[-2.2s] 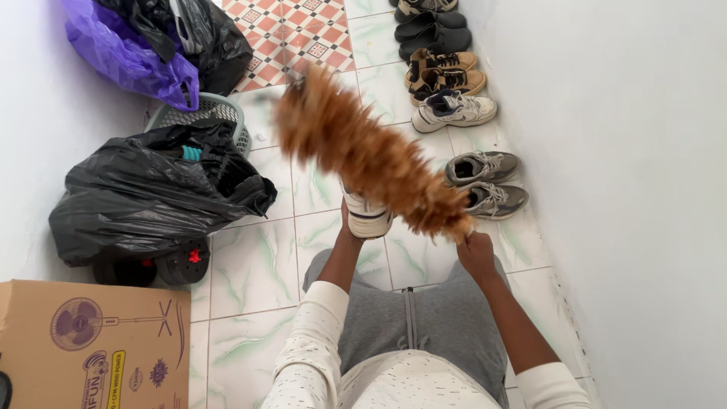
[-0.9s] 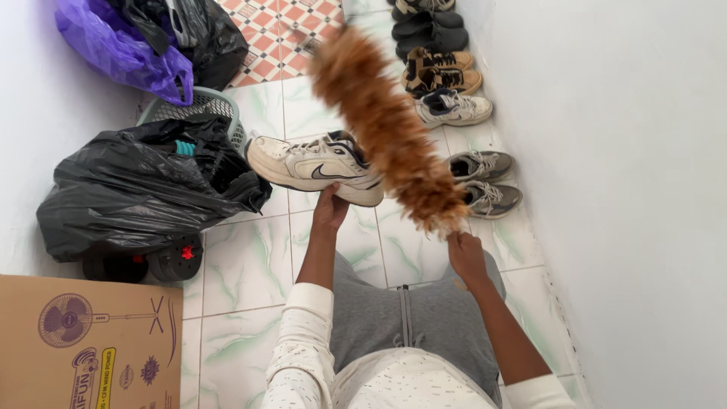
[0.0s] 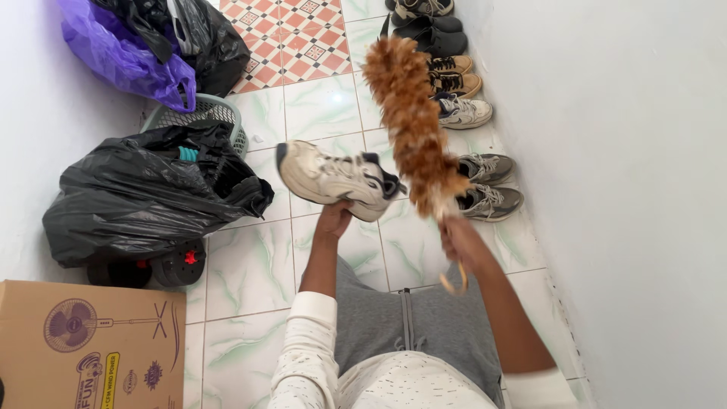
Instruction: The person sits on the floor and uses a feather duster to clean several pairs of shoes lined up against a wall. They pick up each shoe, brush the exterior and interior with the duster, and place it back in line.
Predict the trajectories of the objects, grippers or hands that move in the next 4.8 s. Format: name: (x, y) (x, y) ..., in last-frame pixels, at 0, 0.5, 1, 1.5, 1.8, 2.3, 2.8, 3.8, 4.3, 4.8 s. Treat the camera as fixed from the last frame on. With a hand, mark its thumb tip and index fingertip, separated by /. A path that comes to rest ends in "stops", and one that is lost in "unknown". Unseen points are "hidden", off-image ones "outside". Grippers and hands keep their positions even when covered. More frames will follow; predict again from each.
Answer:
brown feather duster: (418, 131) (414, 120) (433, 97) (445, 156) (381, 159) (447, 129) (372, 180) (360, 198) (407, 144) (454, 138)
white Nike sneaker with navy lining: (338, 180) (346, 181) (349, 184) (322, 175) (312, 176) (346, 163) (374, 156) (368, 170) stops
left hand: (353, 204)/(349, 182) (361, 208)/(359, 183) (361, 210)/(361, 187) (341, 199)/(341, 180) (332, 186)/(344, 170) (327, 177)/(359, 169) (357, 171)/(384, 165) (370, 206)/(345, 195) (378, 200)/(353, 176) (373, 195)/(345, 172)
right hand: (445, 225)/(443, 235) (437, 211)/(435, 221) (450, 181)/(448, 191) (484, 227)/(485, 236) (461, 236)/(463, 242) (470, 227)/(465, 235) (467, 227)/(473, 230) (450, 238)/(452, 240) (455, 209)/(459, 223) (461, 223)/(461, 232)

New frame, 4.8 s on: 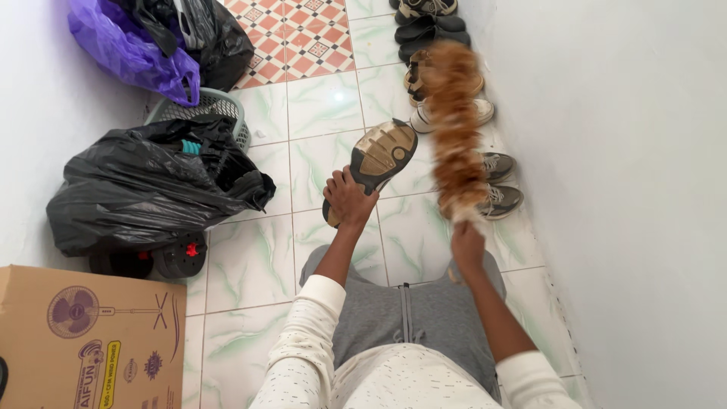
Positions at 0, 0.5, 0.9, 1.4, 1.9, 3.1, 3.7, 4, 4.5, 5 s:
brown feather duster: (457, 136) (374, 171) (370, 177) (408, 146) (413, 123) (433, 138) (386, 116) (322, 103) (378, 80) (377, 105)
white Nike sneaker with navy lining: (373, 166) (386, 156) (383, 154) (389, 207) (391, 203) (400, 247) (412, 181) (420, 119) (441, 101) (438, 121)
left hand: (375, 191)/(347, 167) (375, 197)/(348, 172) (373, 193)/(345, 173) (382, 197)/(376, 193) (368, 198)/(391, 196) (395, 259)/(395, 237) (387, 225)/(386, 248) (371, 188)/(376, 198) (388, 147)/(389, 151) (390, 144)/(391, 145)
right hand: (461, 221)/(461, 230) (445, 232)/(447, 235) (443, 239)/(443, 242) (454, 238)/(451, 247) (460, 223)/(456, 228) (415, 253)/(425, 247) (408, 214)/(411, 215) (386, 186)/(388, 184) (408, 149)/(412, 145) (407, 176)/(410, 176)

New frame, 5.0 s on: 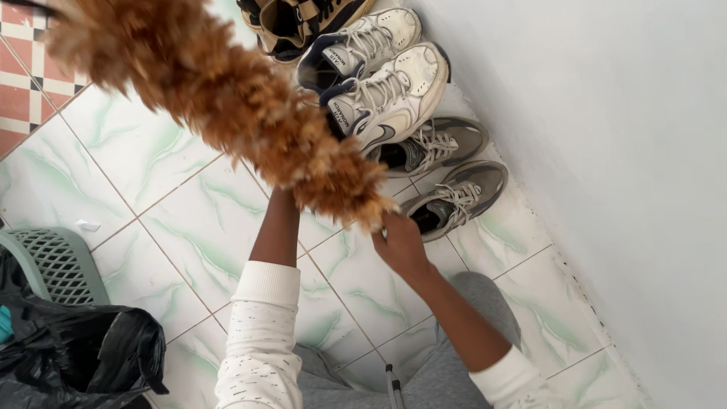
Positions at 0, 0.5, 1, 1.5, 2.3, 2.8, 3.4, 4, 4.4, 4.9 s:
brown feather duster: (244, 111) (261, 133) (265, 139) (293, 231) (277, 294) stops
white Nike sneaker with navy lining: (382, 107) (405, 115) (400, 101) stops
white Nike sneaker with navy lining: (359, 50) (359, 50) (359, 50) (359, 50) (359, 50) (357, 58) (314, 102) outside outside outside
left hand: (305, 135)/(306, 125) (310, 147)/(312, 137) (323, 151)/(325, 141) (363, 267)/(356, 250) (360, 302)/(356, 302) (380, 298)/(378, 294) (370, 317)/(367, 307) (409, 406)/(357, 348) outside/(377, 380) outside/(409, 402)
right hand: (375, 227)/(380, 225) (396, 252)/(400, 251) (395, 259)/(400, 257) (393, 280)/(399, 272) (369, 224)/(378, 202) (315, 98)/(324, 75) (321, 140)/(326, 126) outside outside outside

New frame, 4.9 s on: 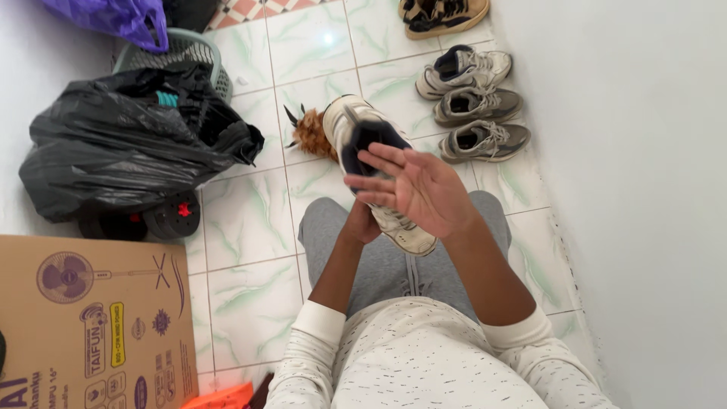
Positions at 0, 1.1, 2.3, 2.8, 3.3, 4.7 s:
brown feather duster: (318, 136) (318, 136) (318, 136) (318, 136) (337, 164) (437, 110)
white Nike sneaker with navy lining: (377, 170) (426, 170) (386, 181) (387, 171) (433, 164) (431, 165)
left hand: (361, 183)/(395, 179) (402, 174)/(413, 188) (322, 175)/(337, 168) (356, 129)/(364, 138) (395, 198)/(396, 218) (352, 203)/(346, 212)
right hand: (415, 155)/(376, 152) (445, 178)/(431, 173) (447, 161)/(420, 160) (416, 192)/(408, 186) (443, 188)/(440, 183) (451, 160)/(443, 152)

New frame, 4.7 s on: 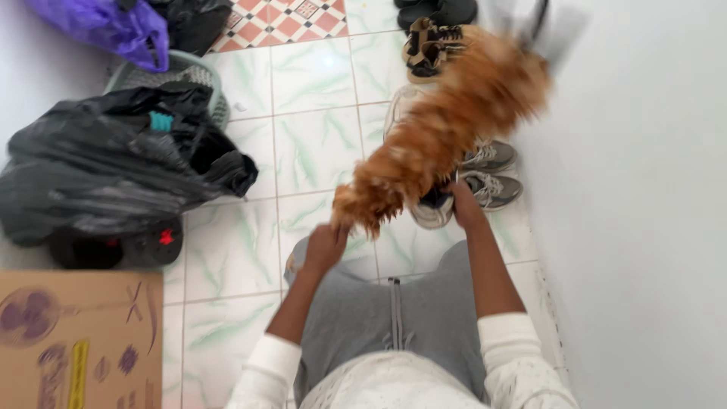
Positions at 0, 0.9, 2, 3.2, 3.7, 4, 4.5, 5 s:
brown feather duster: (437, 136) (318, 133) (315, 121) (337, 122) (402, 129) (365, 120) (411, 137) (385, 141)
white Nike sneaker with navy lining: (427, 187) (393, 144) (392, 163) (406, 162) (427, 180) (421, 166) (433, 188) (433, 160)
left hand: (347, 220)/(340, 228) (323, 206)/(328, 226) (308, 206)/(307, 227) (317, 227)/(313, 243) (337, 229)/(330, 243) (340, 224)/(339, 242) (350, 235)/(345, 254) (352, 239)/(349, 259)
right hand: (447, 185)/(439, 176) (417, 167)/(411, 165) (416, 196)/(434, 162) (438, 193)/(454, 176) (445, 193)/(444, 175) (451, 178)/(433, 172) (453, 175)/(426, 172) (457, 165)/(430, 157)

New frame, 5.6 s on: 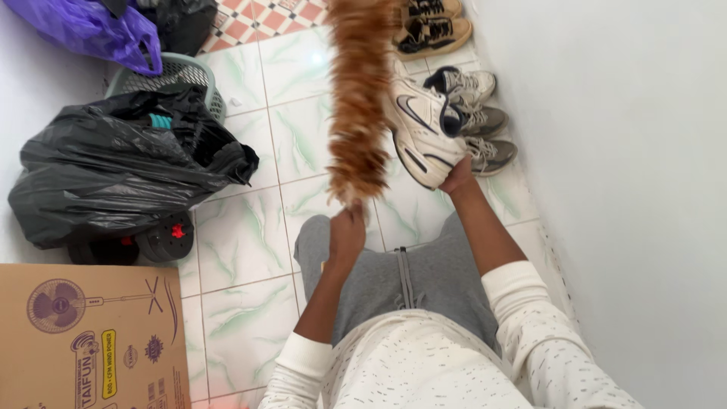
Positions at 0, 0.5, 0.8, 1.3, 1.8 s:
brown feather duster: (360, 95) (393, 102) (416, 117) (363, 99) (309, 90)
white Nike sneaker with navy lining: (423, 131) (425, 146) (427, 172) (419, 144) (396, 155)
left hand: (359, 201)/(361, 226) (349, 191)/(346, 211) (360, 203)/(357, 212) (341, 196)/(342, 216) (315, 181)/(317, 203)
right hand: (453, 135)/(430, 130) (447, 146)/(428, 141) (446, 154)/(426, 150) (453, 156)/(434, 152) (433, 184)/(423, 153)

